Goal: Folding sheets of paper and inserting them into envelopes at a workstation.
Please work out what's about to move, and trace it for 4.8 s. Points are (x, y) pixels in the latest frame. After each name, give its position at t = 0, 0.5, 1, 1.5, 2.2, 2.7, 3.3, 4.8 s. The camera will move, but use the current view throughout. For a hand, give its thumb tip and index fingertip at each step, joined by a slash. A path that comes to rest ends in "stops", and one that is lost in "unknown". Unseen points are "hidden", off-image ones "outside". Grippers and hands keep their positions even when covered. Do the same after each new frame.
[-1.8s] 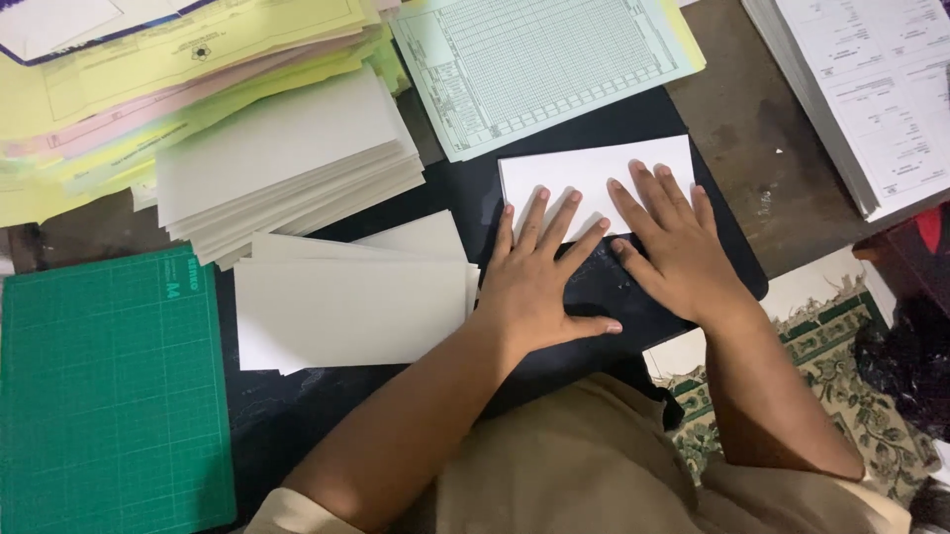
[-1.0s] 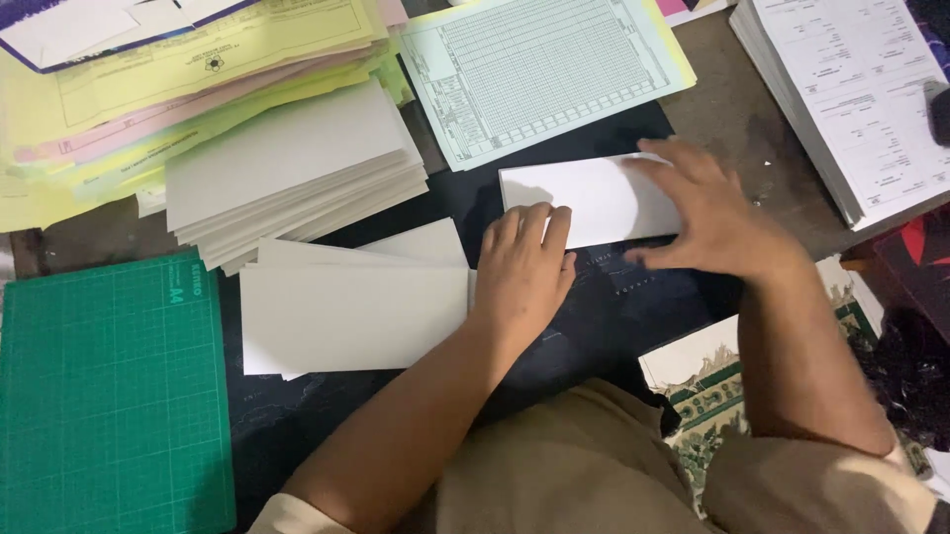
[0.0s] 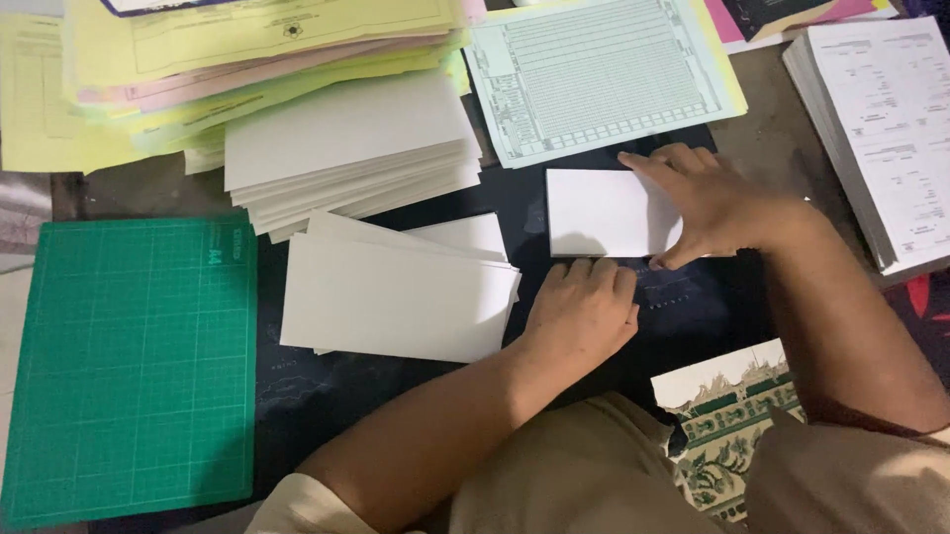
stack of white envelopes: (398, 297) (398, 297) (398, 297) (398, 297) (398, 297) (398, 297) (397, 300) (405, 371)
left hand: (624, 299)/(619, 291) (620, 309)/(578, 276) (575, 223)/(562, 160) (568, 208)/(543, 158) (594, 236)/(553, 167) (606, 248)/(553, 169) (458, 346)/(450, 301) (353, 392)/(318, 351)
right hand: (654, 268)/(627, 163) (581, 184)/(567, 161) (771, 175)/(747, 125) (815, 206)/(763, 147) (734, 209)/(717, 154) (672, 223)/(660, 169) (515, 313)/(513, 250) (449, 367)/(423, 355)

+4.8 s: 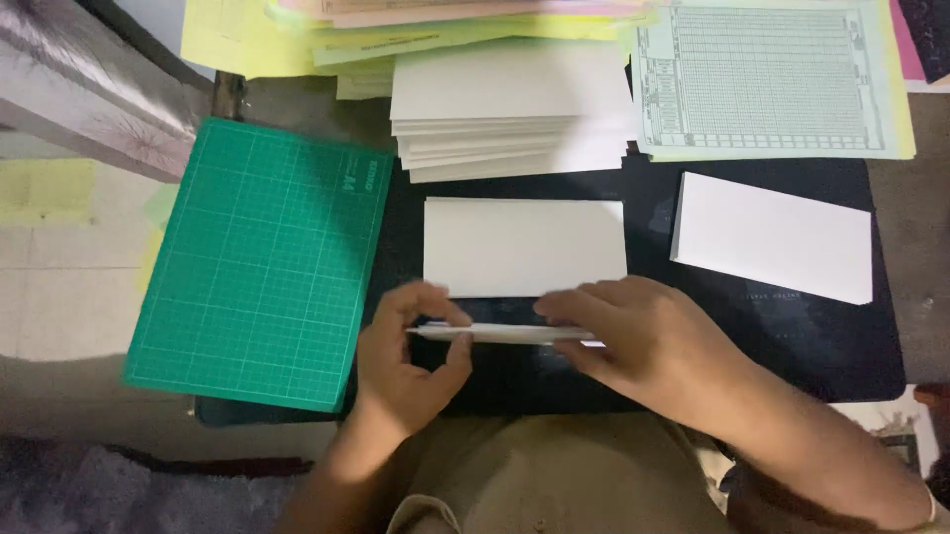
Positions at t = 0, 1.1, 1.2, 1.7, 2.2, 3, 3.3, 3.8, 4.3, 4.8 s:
stack of white envelopes: (508, 334) (596, 332) (634, 326) (803, 240) (797, 232) (776, 236) (770, 236) (781, 236) stops
left hand: (465, 340)/(445, 293) (520, 326)/(517, 301) (567, 308)/(562, 281) (736, 198)/(729, 159) (739, 191)/(733, 152) (705, 201)/(703, 178) (694, 210)/(708, 187) (741, 235)/(728, 193) (730, 282)/(719, 200) (726, 280)/(721, 196)
right hand: (571, 339)/(550, 320) (701, 349)/(718, 327) (729, 352)/(745, 316) (888, 291)/outside (882, 273)/(913, 256) (861, 279)/(863, 251) (852, 279)/(849, 255) (853, 281)/(853, 255) (810, 281)/(829, 189) (789, 300)/(800, 187)

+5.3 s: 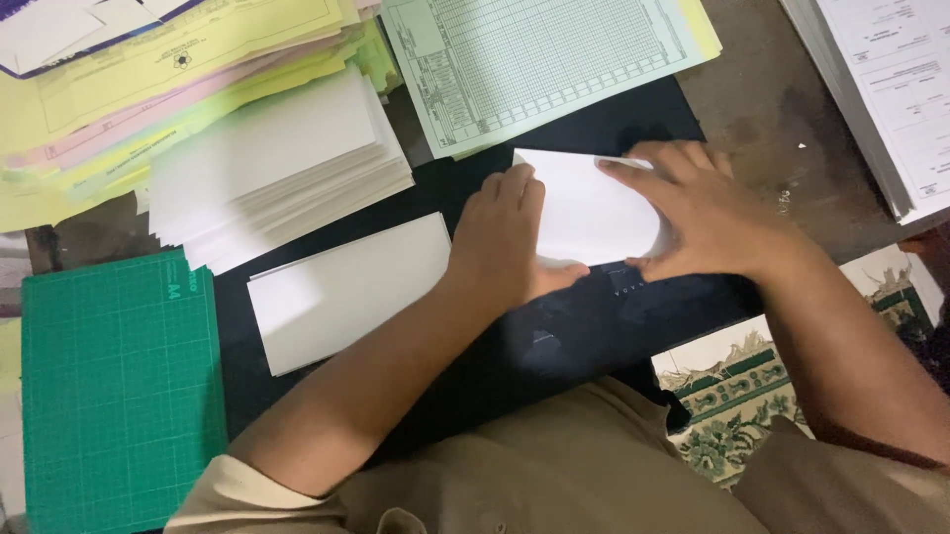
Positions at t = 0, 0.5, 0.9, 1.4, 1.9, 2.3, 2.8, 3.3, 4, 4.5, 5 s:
stack of white envelopes: (615, 206) (620, 221) (618, 225) (614, 224) (624, 223) (626, 221) (628, 220) (629, 220) (618, 222) stops
stack of white envelopes: (355, 292) (355, 292) (355, 292) (355, 292) (355, 292) (355, 292) (355, 292) (355, 292) (355, 290) (341, 312) (335, 305)
left hand: (582, 271)/(537, 197) (588, 288)/(543, 212) (588, 289)/(549, 213) (555, 375)/(539, 280) (530, 280)/(557, 152) (526, 280)/(565, 149) (526, 275)/(560, 144) (541, 287)/(570, 145) (396, 334)/(361, 265) (387, 356)/(351, 255) (375, 353)/(358, 318)
right hand: (638, 271)/(603, 167) (617, 284)/(607, 191) (609, 278)/(606, 207) (620, 291)/(611, 192) (700, 299)/(689, 166) (714, 292)/(692, 166) (701, 291)/(694, 161) (679, 299)/(699, 160) (508, 359)/(478, 339) (439, 328)/(413, 289) (424, 308)/(416, 294)

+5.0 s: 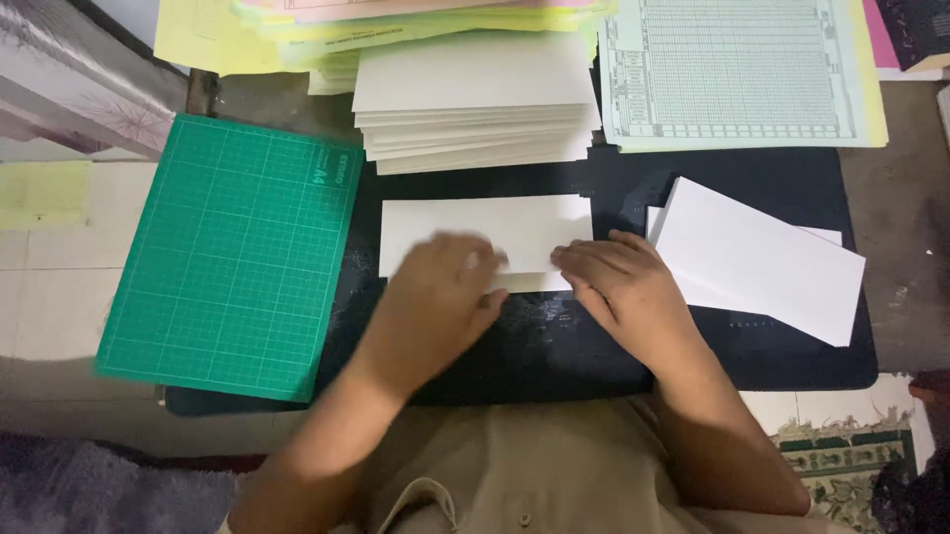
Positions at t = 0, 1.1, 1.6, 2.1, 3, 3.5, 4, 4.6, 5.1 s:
stack of white envelopes: (487, 242) (485, 238) (487, 233) (487, 232) (499, 269) (493, 303) (500, 302) (507, 311) (507, 310)
left hand: (502, 300)/(500, 262) (492, 300)/(495, 293) (481, 289)/(497, 270) (485, 285)/(490, 273) (359, 296)/(359, 273) (388, 305)/(394, 267) (419, 331)/(435, 338) (412, 339)/(420, 328) (406, 334)/(420, 323)
right hand: (565, 274)/(557, 260) (570, 261)/(561, 260) (557, 273)/(555, 265) (575, 259)/(566, 261) (601, 282)/(596, 275) (567, 343)/(580, 333) (602, 295)/(621, 288) (605, 297)/(621, 312) (602, 301)/(620, 324)

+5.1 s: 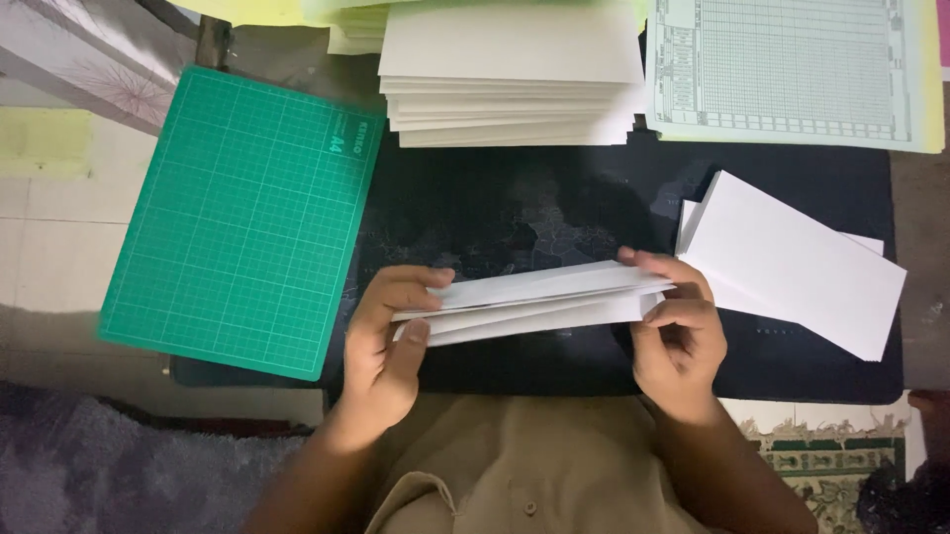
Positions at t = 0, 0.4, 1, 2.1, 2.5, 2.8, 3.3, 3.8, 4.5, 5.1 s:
stack of white envelopes: (530, 300) (527, 290) (525, 286) (499, 278) (529, 272) (519, 286) (523, 284) (775, 292) (804, 255) (812, 254)
left hand: (425, 320)/(441, 309) (448, 311)/(430, 291) (441, 305)/(437, 297) (421, 269)/(410, 224) (437, 300)/(421, 272) (443, 308)/(402, 262) (427, 295)/(422, 279) (650, 249)/(651, 219) (671, 278)/(700, 191) (697, 293)/(722, 209)
right hand: (632, 298)/(652, 324) (639, 285)/(666, 260) (595, 114)/(575, 49) (593, 304)/(577, 280) (610, 272)/(665, 193) (616, 293)/(659, 250) (619, 285)/(629, 262) (880, 300)/(888, 264) (912, 249)/(908, 239) (897, 242)/(900, 254)

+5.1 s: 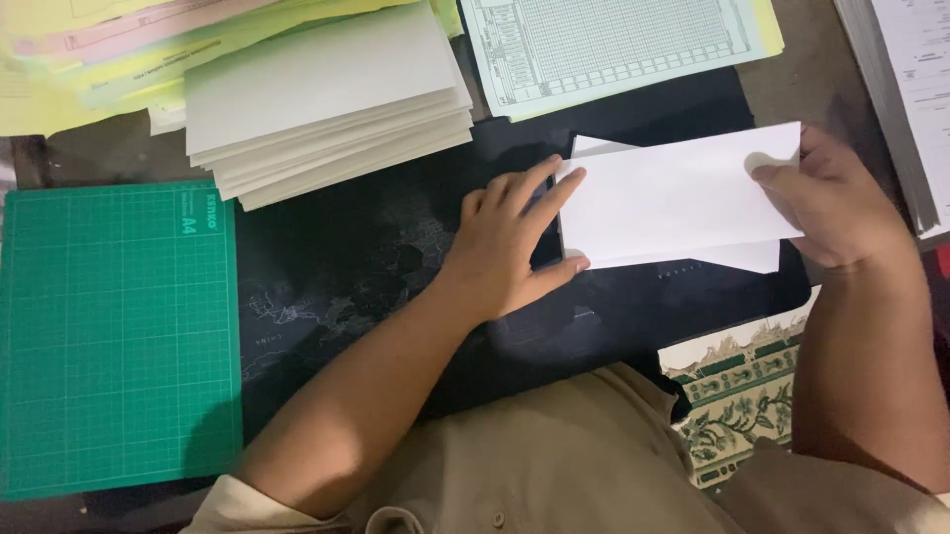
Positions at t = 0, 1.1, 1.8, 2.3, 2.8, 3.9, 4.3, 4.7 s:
stack of white envelopes: (678, 194) (683, 207) (654, 214) (661, 211) (673, 210) stops
left hand: (585, 264)/(579, 178) (602, 270)/(613, 153) (600, 284)/(599, 160) (628, 276)/(634, 168) (623, 270)/(668, 218) (629, 281)/(667, 216) (640, 279)/(662, 181) (564, 329)/(524, 206)
right hand: (753, 159)/(761, 168) (735, 264)/(709, 146) (700, 276)/(682, 159) (698, 277)/(683, 158) (748, 273)/(734, 173) (660, 290)/(699, 192) (689, 277)/(703, 197) (794, 233)/(807, 179)

